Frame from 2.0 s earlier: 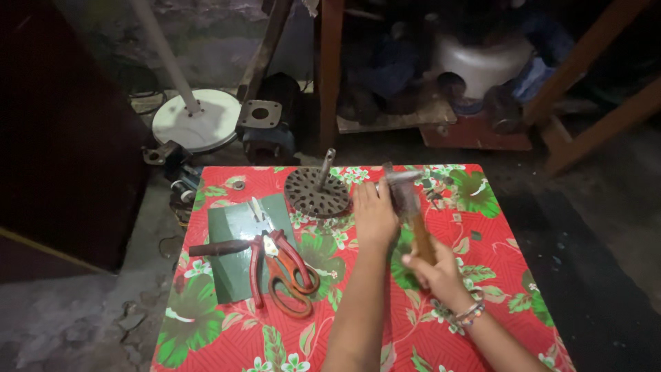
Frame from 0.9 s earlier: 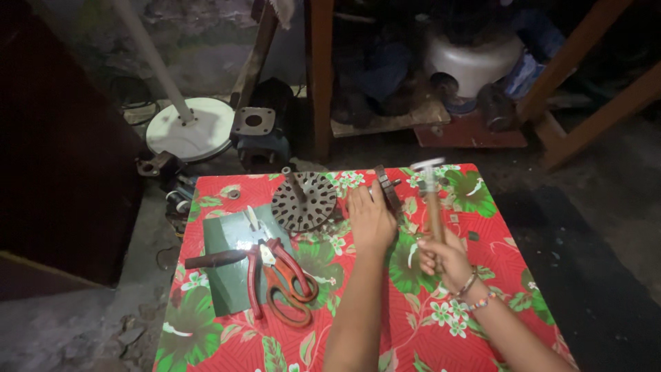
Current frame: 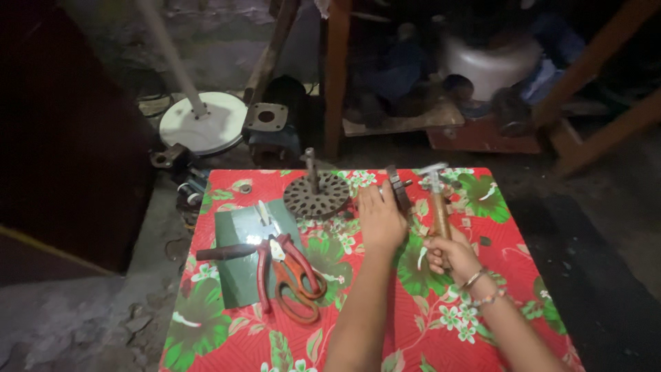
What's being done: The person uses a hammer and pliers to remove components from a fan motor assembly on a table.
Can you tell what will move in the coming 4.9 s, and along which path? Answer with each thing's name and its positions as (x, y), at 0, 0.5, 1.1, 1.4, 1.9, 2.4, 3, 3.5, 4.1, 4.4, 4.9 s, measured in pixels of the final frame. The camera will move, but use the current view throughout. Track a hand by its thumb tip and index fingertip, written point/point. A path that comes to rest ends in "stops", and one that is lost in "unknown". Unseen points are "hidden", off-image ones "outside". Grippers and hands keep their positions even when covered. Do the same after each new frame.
hammer with wooden handle: (440, 210) (456, 209) (468, 211) (423, 206) (445, 210) (423, 207) stops
right hand: (428, 242)/(430, 233) (439, 235)/(442, 225) (452, 227)/(454, 224) (423, 242)/(421, 231) (433, 236)/(435, 227) (425, 242)/(421, 233) (425, 244)/(423, 233) (424, 245)/(422, 235) (412, 250)/(417, 238) (418, 246)/(419, 233) (419, 249)/(418, 233)

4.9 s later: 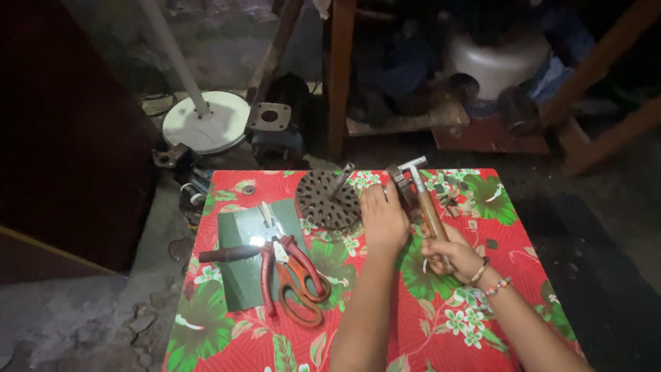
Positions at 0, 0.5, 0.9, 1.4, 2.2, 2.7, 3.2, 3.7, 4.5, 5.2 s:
hammer with wooden handle: (428, 207) (427, 206) (429, 207) (442, 203) (441, 204) (439, 204) (431, 205) (430, 206) (429, 208) (436, 207)
small round motor stator with shaft: (402, 190) (401, 189) (401, 188) (410, 210) (409, 229) (414, 206) (411, 196) stops
left hand: (396, 203)/(388, 181) (397, 204)/(388, 184) (398, 203)/(387, 182) (384, 190)/(388, 191) (384, 189)/(385, 193) (393, 184)/(384, 180) (379, 177)/(367, 155) (406, 206)/(396, 182) (399, 210)/(389, 193) (400, 213)/(391, 197)
right hand: (425, 250)/(425, 234) (426, 249)/(424, 233) (427, 245)/(427, 233) (433, 239)/(433, 227) (434, 238)/(433, 225) (430, 243)/(432, 229) (425, 244)/(426, 232) (421, 244)/(421, 230) (435, 251)/(431, 244) (446, 247)/(444, 241)

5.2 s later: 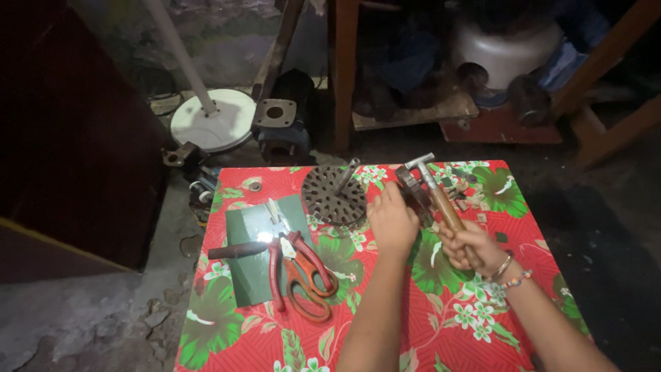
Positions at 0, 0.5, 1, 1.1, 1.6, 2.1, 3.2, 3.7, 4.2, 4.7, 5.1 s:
hammer with wooden handle: (441, 202) (445, 204) (451, 201) (449, 200) (460, 204) (514, 189) (527, 186) (456, 219) (450, 219) (474, 202) (435, 223)
right hand: (452, 242)/(450, 235) (450, 244)/(448, 236) (451, 241)/(453, 235) (450, 242)/(451, 235) (452, 242)/(454, 237) (488, 226)/(494, 219) (479, 236)/(483, 227) (454, 250)/(455, 244) (443, 260)/(441, 251) (459, 251)/(460, 242) (459, 259)/(465, 239)

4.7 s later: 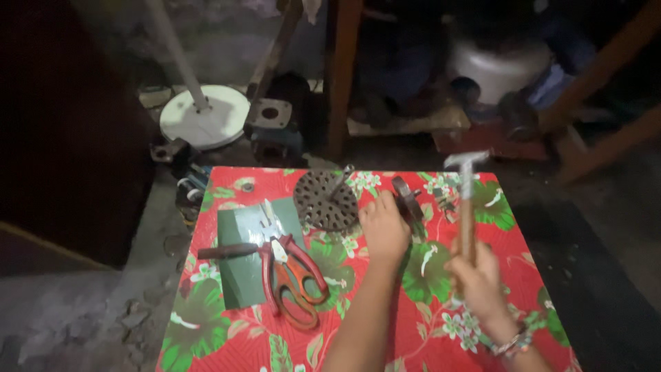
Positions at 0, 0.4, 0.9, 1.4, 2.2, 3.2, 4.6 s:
hammer with wooden handle: (467, 215) (428, 235) (451, 221) (469, 193) (468, 217) (458, 241) (449, 242)
small round motor stator with shaft: (409, 205) (407, 203) (409, 206) (408, 207) (407, 212) (434, 223) (369, 193)
left hand: (395, 212)/(391, 202) (397, 217)/(391, 202) (398, 219)/(391, 206) (393, 216)/(390, 205) (395, 223)/(392, 207) (411, 225)/(421, 209) (385, 212)/(381, 201)
right hand: (450, 262)/(452, 254) (451, 270)/(457, 251) (465, 255)/(469, 224) (486, 235)/(488, 207) (474, 251)/(485, 232) (461, 261)/(471, 245) (405, 345)/(389, 334)

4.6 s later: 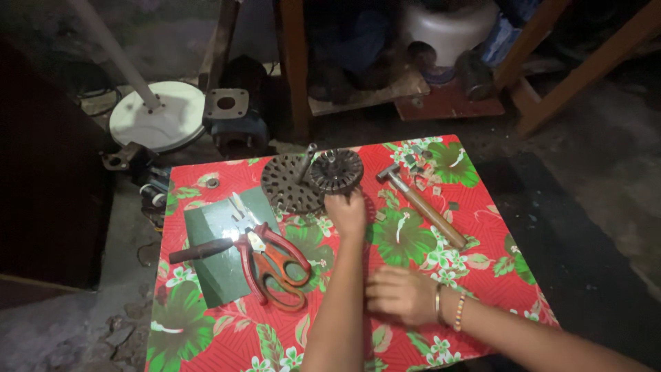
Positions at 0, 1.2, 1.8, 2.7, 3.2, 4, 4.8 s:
small round motor stator with shaft: (336, 170) (341, 170) (342, 169) (343, 168) (347, 167) stops
right hand: (385, 312)/(369, 304) (372, 236)/(372, 207) (431, 285)/(422, 272) (465, 207)/(477, 183) (458, 158)/(475, 147) (426, 170)/(444, 134) (390, 179)/(429, 139)

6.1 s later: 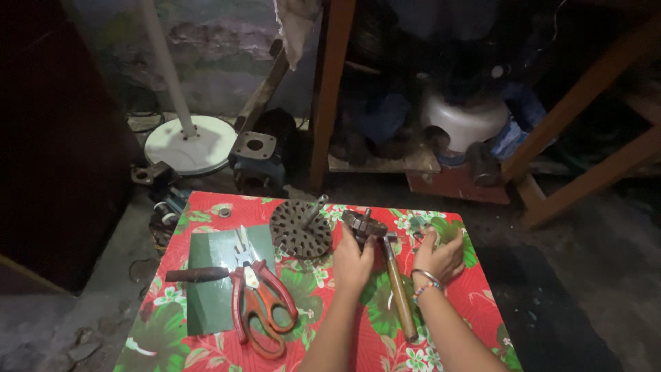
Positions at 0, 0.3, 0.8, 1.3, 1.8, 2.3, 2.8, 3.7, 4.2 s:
hammer with wooden handle: (398, 284) (398, 284) (398, 284) (398, 284) (431, 309) (437, 312) (426, 306) (427, 314) (435, 342)
small round motor stator with shaft: (364, 224) (368, 226) (370, 230) (377, 235) (379, 252) (384, 254) (388, 266) stops
left hand: (371, 237)/(344, 223) (375, 237)/(351, 223) (379, 242)/(358, 231) (384, 250)/(363, 232) (378, 270)/(363, 237) (385, 273)/(359, 243) (374, 281)/(371, 249) (369, 283)/(370, 252) (370, 286)/(371, 252)
right hand: (431, 228)/(461, 231) (447, 221)/(464, 228) (456, 220)/(480, 222) (431, 270)/(452, 256) (406, 311)/(428, 303) (421, 320)/(441, 310) (418, 320)/(441, 308) (416, 318)/(430, 284) (389, 276)/(386, 266)

